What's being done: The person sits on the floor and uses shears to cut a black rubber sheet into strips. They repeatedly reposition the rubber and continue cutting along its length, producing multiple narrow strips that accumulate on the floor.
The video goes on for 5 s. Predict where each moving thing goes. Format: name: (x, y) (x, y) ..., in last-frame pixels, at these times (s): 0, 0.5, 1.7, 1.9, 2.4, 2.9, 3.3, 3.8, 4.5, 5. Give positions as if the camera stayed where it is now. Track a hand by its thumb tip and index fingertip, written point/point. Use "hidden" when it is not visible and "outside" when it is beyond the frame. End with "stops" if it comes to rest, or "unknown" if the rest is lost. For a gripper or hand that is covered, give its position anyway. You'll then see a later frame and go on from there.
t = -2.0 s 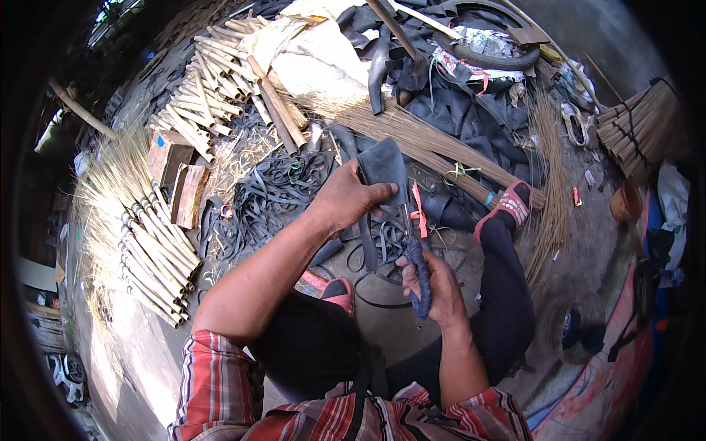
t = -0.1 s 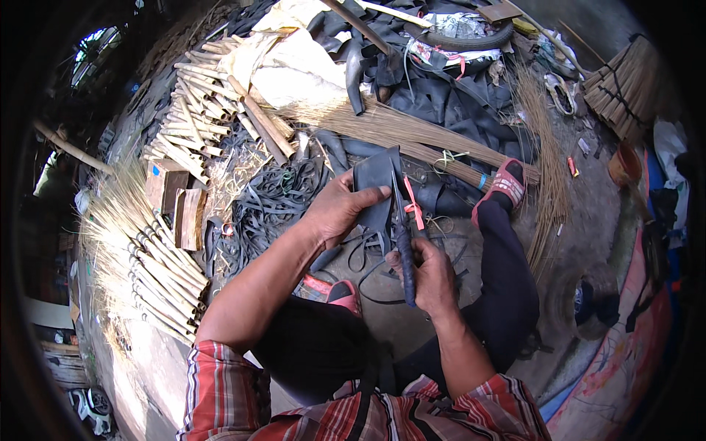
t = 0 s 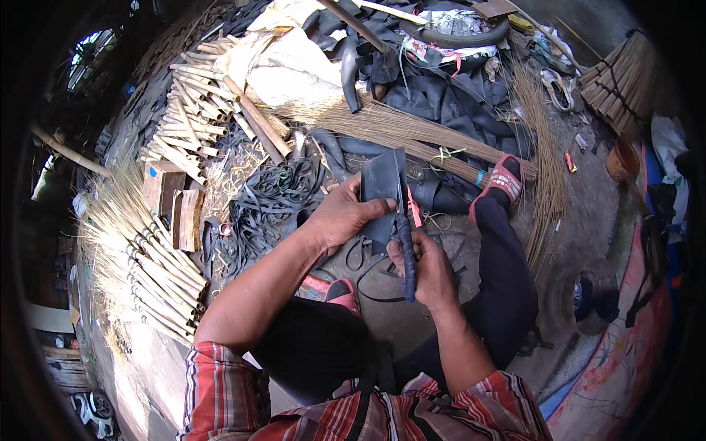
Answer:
shears with dark wrapped handles: (403, 224) (400, 221) (394, 213) (388, 223) (355, 218) (240, 176) (234, 186) (205, 206) (206, 229) (214, 227)
black rubber sheet: (381, 191) (377, 186) (363, 182) (349, 190) (315, 194) (224, 165) (208, 177) (184, 211) (187, 230) (194, 229)
left hand: (395, 204)/(395, 184) (391, 192)/(390, 175) (378, 193)/(379, 169) (359, 178)/(364, 159) (316, 172)/(327, 147) (201, 139)/(216, 132) (197, 162)/(200, 155) (178, 196)/(179, 190) (177, 222)/(176, 212) (186, 221)/(185, 210)
right hand: (383, 248)/(399, 253) (379, 249)/(397, 251) (370, 239)/(393, 235) (368, 251)/(387, 251) (331, 251)/(366, 250) (228, 210)/(287, 213) (225, 216)/(262, 212) (207, 236)/(236, 223) (204, 254)/(234, 235) (212, 252)/(240, 234)

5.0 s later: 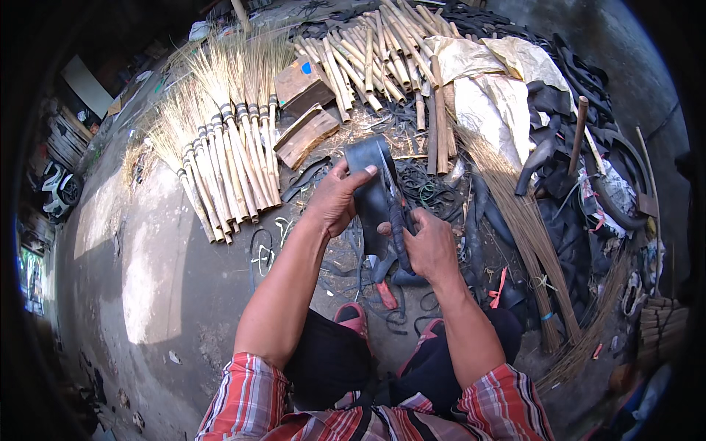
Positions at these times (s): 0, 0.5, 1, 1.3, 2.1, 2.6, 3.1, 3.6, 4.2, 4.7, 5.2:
shears with dark wrapped handles: (395, 205) (391, 205) (384, 208) (380, 210) (380, 205) (377, 203) (376, 198) (380, 192) (397, 181) (403, 182) (513, 178)
black rubber sheet: (370, 184) (367, 179) (358, 179) (351, 170) (357, 177) (355, 164) (356, 176) (358, 180) (366, 190) (370, 186) (425, 213)
left hand: (376, 175)/(370, 157) (379, 189)/(372, 163) (369, 186)/(365, 166) (364, 177)/(358, 159) (367, 185)/(360, 165) (365, 184)/(359, 161) (364, 187)/(357, 165) (364, 196)/(362, 173) (371, 204)/(373, 187) (371, 180)/(371, 176) (386, 244)/(382, 247)
right hand: (380, 228)/(409, 231) (376, 230)/(409, 229) (370, 228)/(401, 231) (368, 233)/(399, 234) (366, 227)/(400, 229) (363, 224)/(396, 221) (362, 217)/(394, 219) (364, 210)/(393, 221) (383, 194)/(397, 208) (383, 207)/(393, 193) (489, 171)/(490, 173)

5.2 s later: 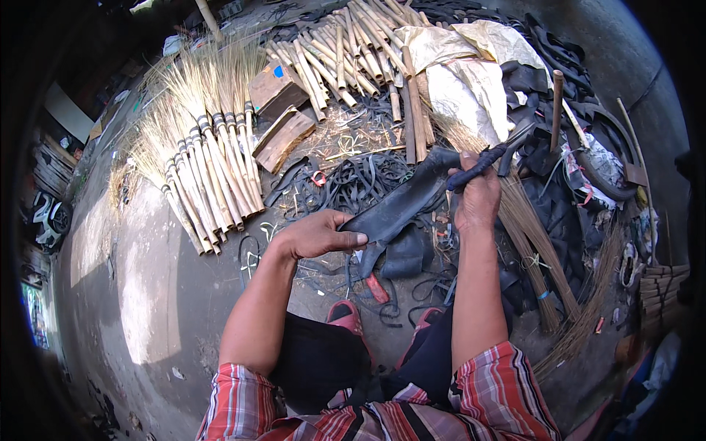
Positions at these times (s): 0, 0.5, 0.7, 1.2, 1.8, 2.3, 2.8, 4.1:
shears with dark wrapped handles: (490, 158) (377, 220) (369, 232) (375, 229) (373, 227) (374, 218) stops
black rubber sheet: (402, 202) (321, 173) (307, 167) (332, 169) (338, 178) (346, 182) (353, 183) (351, 191)
left hand: (365, 237)/(363, 241) (328, 171)/(330, 166) (317, 169)/(314, 163) (346, 183)/(342, 176) (348, 192)/(346, 185) (359, 195)/(356, 184) (364, 195)/(360, 174) (356, 181)/(359, 168)
right hand: (464, 153)/(465, 155) (367, 241)/(377, 246) (357, 256)/(369, 258) (363, 248)/(373, 257) (359, 243)/(374, 255) (360, 240)/(374, 245) (361, 236)/(373, 237) (359, 241)/(377, 240)

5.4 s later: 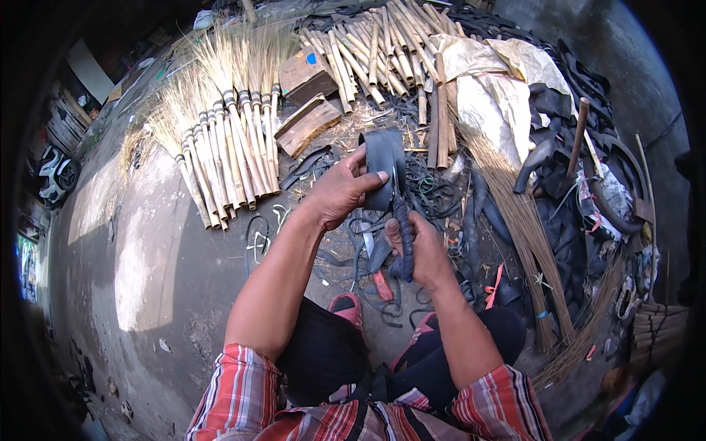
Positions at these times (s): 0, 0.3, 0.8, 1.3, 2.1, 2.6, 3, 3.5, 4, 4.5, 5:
shears with dark wrapped handles: (399, 207) (399, 211) (399, 208) (399, 207) (401, 205) (398, 208) (398, 208) (401, 206) (395, 207) (388, 206) (382, 209)
black rubber sheet: (381, 165) (377, 180) (381, 180) (376, 178) (382, 161) (379, 177) (378, 173) (383, 173) (380, 156) (373, 160) (365, 156)
left hand: (388, 175)/(389, 153) (386, 170)/(387, 154) (389, 172)/(388, 153) (385, 170)/(385, 154) (390, 177)/(390, 157) (389, 176)/(390, 156) (388, 176)/(388, 155) (390, 177)/(385, 155) (384, 171)/(377, 147) (376, 165)/(372, 147) (369, 157)/(364, 143)
right hand: (380, 225)/(392, 228) (380, 230)/(396, 235) (381, 227)/(397, 231) (381, 227)/(394, 233) (383, 220)/(393, 229) (380, 227)/(395, 229) (380, 227)/(395, 234) (382, 224)/(397, 232) (376, 225)/(390, 233) (372, 225)/(389, 235) (366, 225)/(385, 235)

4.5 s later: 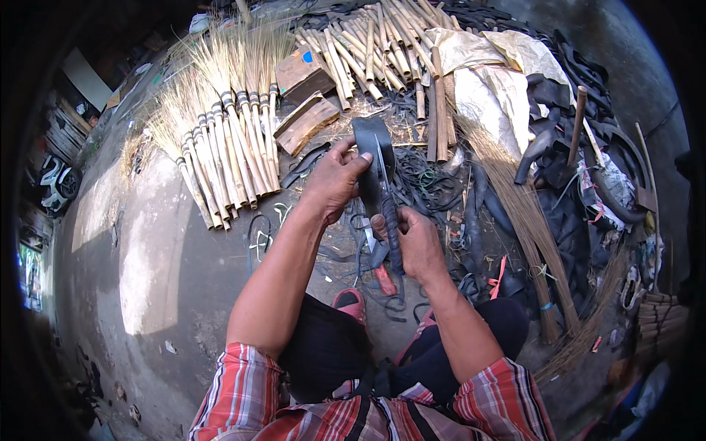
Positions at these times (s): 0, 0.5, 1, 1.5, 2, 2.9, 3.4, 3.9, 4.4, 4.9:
shears with dark wrapped handles: (387, 200) (381, 203) (380, 193) (378, 184) (386, 177) (469, 166) (423, 225) (481, 247) (496, 260) (519, 278)
black rubber sheet: (371, 154) (362, 150) (364, 153) (360, 163) (356, 158) (373, 165) (395, 147) (484, 180) (503, 197) (529, 224)
left hand: (373, 159)/(369, 141) (366, 151)/(361, 138) (368, 161)/(364, 145) (357, 171)/(365, 155) (359, 151)/(361, 143) (366, 150)/(373, 150) (399, 157)/(390, 144) (482, 194)/(480, 182) (507, 210)/(512, 194) (535, 229)/(540, 215)
right hand: (371, 219)/(389, 228) (365, 219)/(385, 229) (365, 209)/(387, 213) (361, 192)/(380, 206) (371, 198)/(384, 181) (453, 172)/(450, 188) (409, 242)/(413, 245) (461, 262)/(462, 271) (476, 273)/(476, 283) (503, 287)/(502, 292)

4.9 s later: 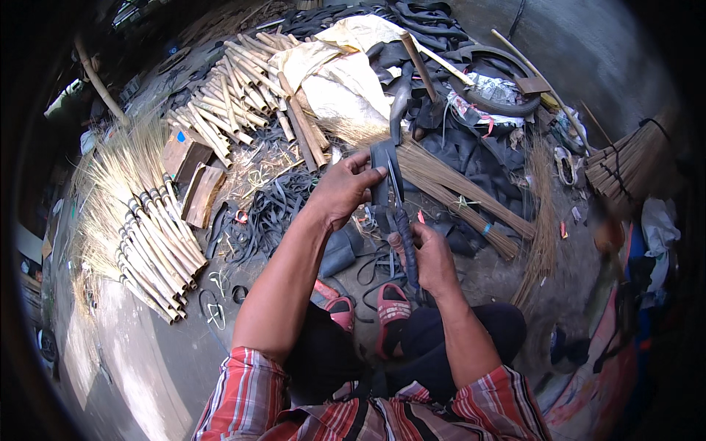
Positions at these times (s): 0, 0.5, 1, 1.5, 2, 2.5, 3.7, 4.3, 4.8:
shears with dark wrapped handles: (402, 219) (411, 223) (413, 220) (441, 222) (441, 220) (423, 220) (427, 234) stops
black rubber sheet: (382, 172) (394, 183) (398, 180) (430, 183) (432, 188) (414, 184) (420, 191) (418, 191) (416, 185)
left hand: (386, 172)/(390, 158) (402, 175)/(405, 165) (399, 185)/(405, 167) (431, 189)/(439, 174) (437, 193)/(443, 180) (416, 185)/(421, 173) (424, 205)/(425, 178) (419, 200)/(424, 183) (418, 199)/(412, 176)
right hand: (386, 235)/(399, 240) (395, 239)/(408, 247) (397, 237)/(410, 241) (423, 238)/(436, 244) (422, 241)/(439, 248) (406, 237)/(429, 243) (410, 250)/(437, 239) (408, 253)/(436, 243) (403, 252)/(436, 240)

